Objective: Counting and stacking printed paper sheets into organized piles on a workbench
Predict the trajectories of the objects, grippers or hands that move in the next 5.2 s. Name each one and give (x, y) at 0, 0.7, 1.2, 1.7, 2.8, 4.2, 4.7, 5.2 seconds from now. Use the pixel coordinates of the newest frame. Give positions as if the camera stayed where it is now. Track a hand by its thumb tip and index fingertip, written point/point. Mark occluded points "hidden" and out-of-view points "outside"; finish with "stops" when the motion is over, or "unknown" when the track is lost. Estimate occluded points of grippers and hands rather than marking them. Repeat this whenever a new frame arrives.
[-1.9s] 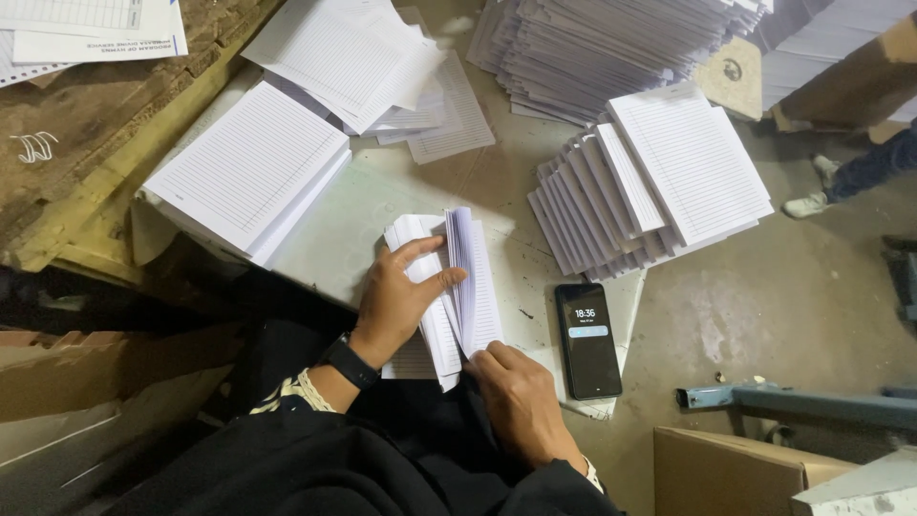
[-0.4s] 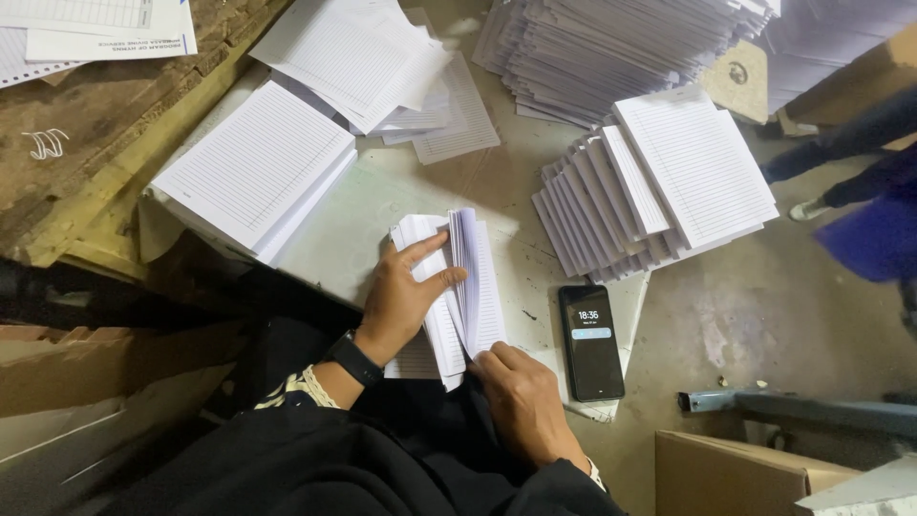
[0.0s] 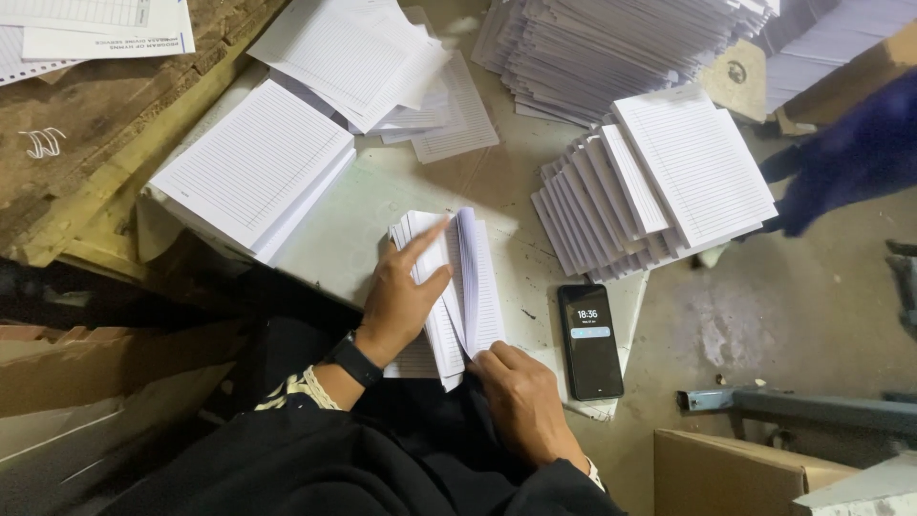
bundle of lined paper sheets: (444, 294) (445, 293) (444, 293) (438, 298) (477, 289) (482, 276) (473, 278) (454, 284)
left hand: (448, 268)/(445, 216) (468, 275)/(445, 234) (466, 272)/(446, 234) (448, 272)/(431, 212) (442, 294)/(425, 260) (441, 286)/(438, 256) (445, 286)/(435, 258) (428, 291)/(417, 261)
right hand: (475, 366)/(487, 380) (478, 364)/(486, 378) (475, 364)/(488, 380) (471, 368)/(509, 395) (503, 295)/(523, 260) (482, 295)/(500, 269) (479, 301)/(493, 273) (483, 348)/(486, 318)

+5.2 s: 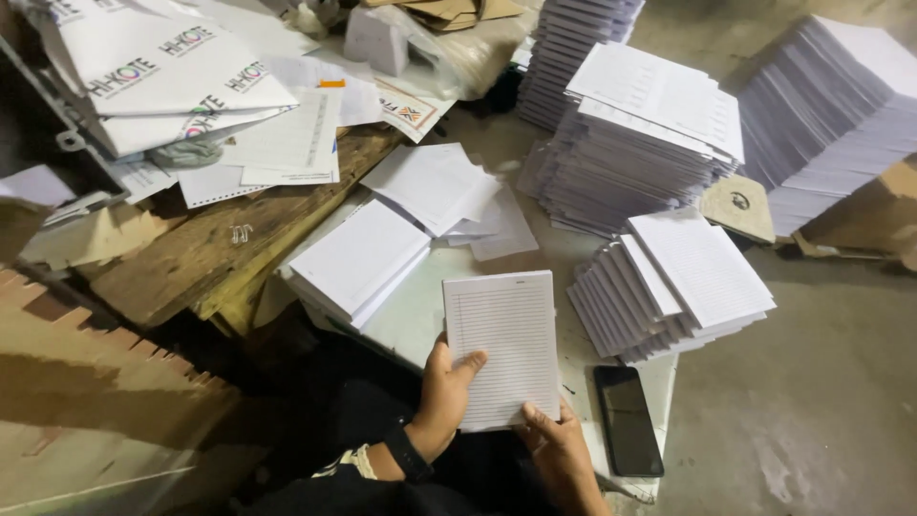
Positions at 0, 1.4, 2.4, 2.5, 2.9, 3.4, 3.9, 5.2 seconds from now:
bundle of lined paper sheets: (502, 350) (523, 359) (521, 360) (522, 362) (517, 364) (513, 362) (513, 375) (528, 390)
left hand: (482, 352)/(472, 329) (485, 349)/(469, 331) (479, 350)/(472, 331) (487, 350)/(474, 335) (477, 350)/(469, 338) (483, 354)/(469, 332) (474, 365)/(464, 341) (463, 368)/(487, 366)
right hand: (526, 405)/(527, 383) (545, 375)/(561, 359) (543, 371)/(564, 362) (545, 374)/(566, 363) (539, 375)/(558, 370) (542, 372)/(553, 364) (549, 391)/(551, 369) (563, 408)/(557, 388)

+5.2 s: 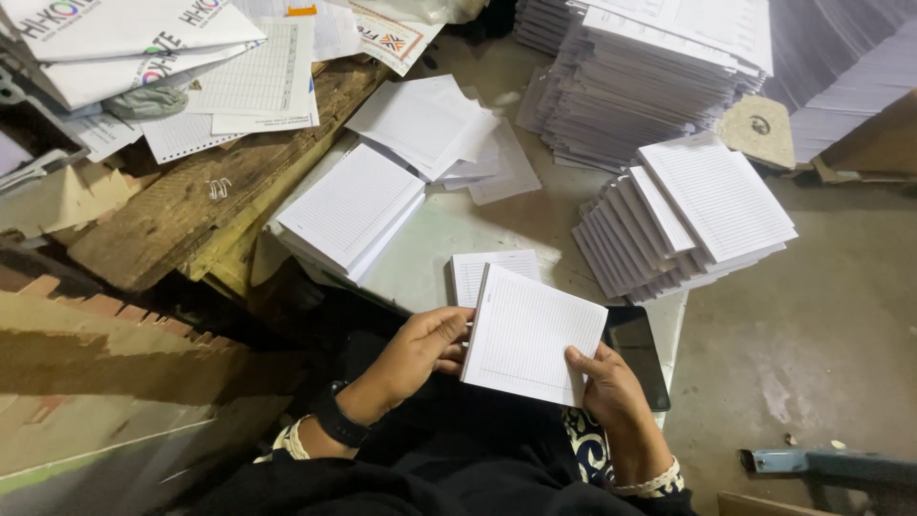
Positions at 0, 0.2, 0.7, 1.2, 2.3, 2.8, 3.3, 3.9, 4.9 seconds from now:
bundle of lined paper sheets: (533, 335) (538, 339) (533, 340) (535, 336) (535, 330) (522, 335) (531, 335) (559, 278) (523, 284)
left hand: (464, 317)/(490, 314) (476, 339)/(494, 315) (473, 347)/(485, 314) (467, 348)/(479, 319) (513, 376)/(512, 352) (496, 367)/(463, 396) (516, 386)/(499, 308) (529, 291)/(531, 276) (513, 296)/(510, 287)
right hand: (569, 352)/(563, 332) (571, 353)/(562, 338) (568, 356)/(564, 336) (574, 356)/(571, 334) (557, 362)/(551, 342) (545, 369)/(539, 349) (541, 368)/(521, 346) (565, 313)/(586, 285) (497, 294)/(551, 228)

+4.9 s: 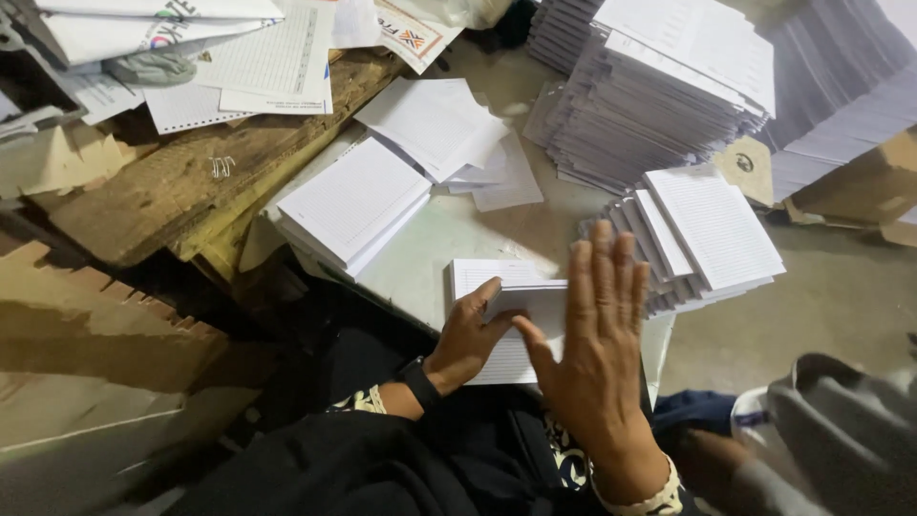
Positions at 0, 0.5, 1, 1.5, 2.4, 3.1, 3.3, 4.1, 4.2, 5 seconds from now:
bundle of lined paper sheets: (533, 300) (555, 308) (544, 300) (541, 307) (529, 336) (518, 361) (514, 361) (489, 356) (488, 355) (516, 319)
left hand: (522, 311)/(519, 302) (527, 314)/(513, 316) (528, 314)/(508, 296) (514, 313)/(499, 294) (499, 331)/(502, 305) (485, 363)/(486, 355) (478, 357)/(473, 362) (450, 350)/(460, 333) (449, 349)/(460, 333) (460, 319)/(444, 298)
right hand: (515, 310)/(585, 250) (574, 307)/(646, 263) (536, 321)/(563, 289) (533, 322)/(560, 304) (540, 354)/(548, 331) (531, 378)/(536, 346) (530, 379)/(534, 352) (555, 384)/(532, 374) (563, 382)/(532, 378) (539, 377)/(546, 355)

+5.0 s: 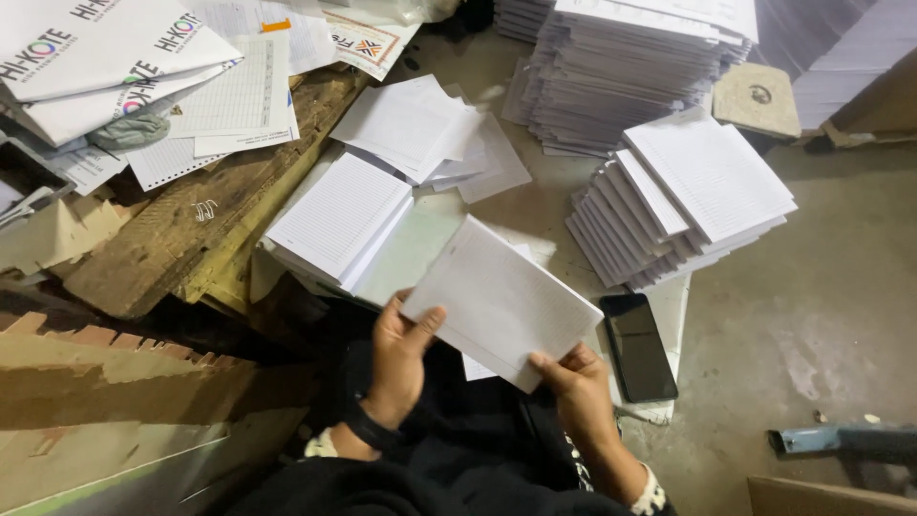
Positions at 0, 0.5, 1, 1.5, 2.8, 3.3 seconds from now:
bundle of lined paper sheets: (500, 302) (522, 301) (517, 301) (518, 300) (497, 344) (509, 340)
left hand: (440, 312)/(424, 293) (461, 299)/(457, 287) (458, 301)/(452, 297) (457, 303)/(452, 296) (459, 342)/(452, 323) (430, 310)/(457, 312)
right hand: (534, 357)/(540, 333) (561, 326)/(566, 310) (551, 321)/(556, 308) (549, 319)/(556, 308) (547, 347)/(545, 333) (562, 358)/(552, 336)

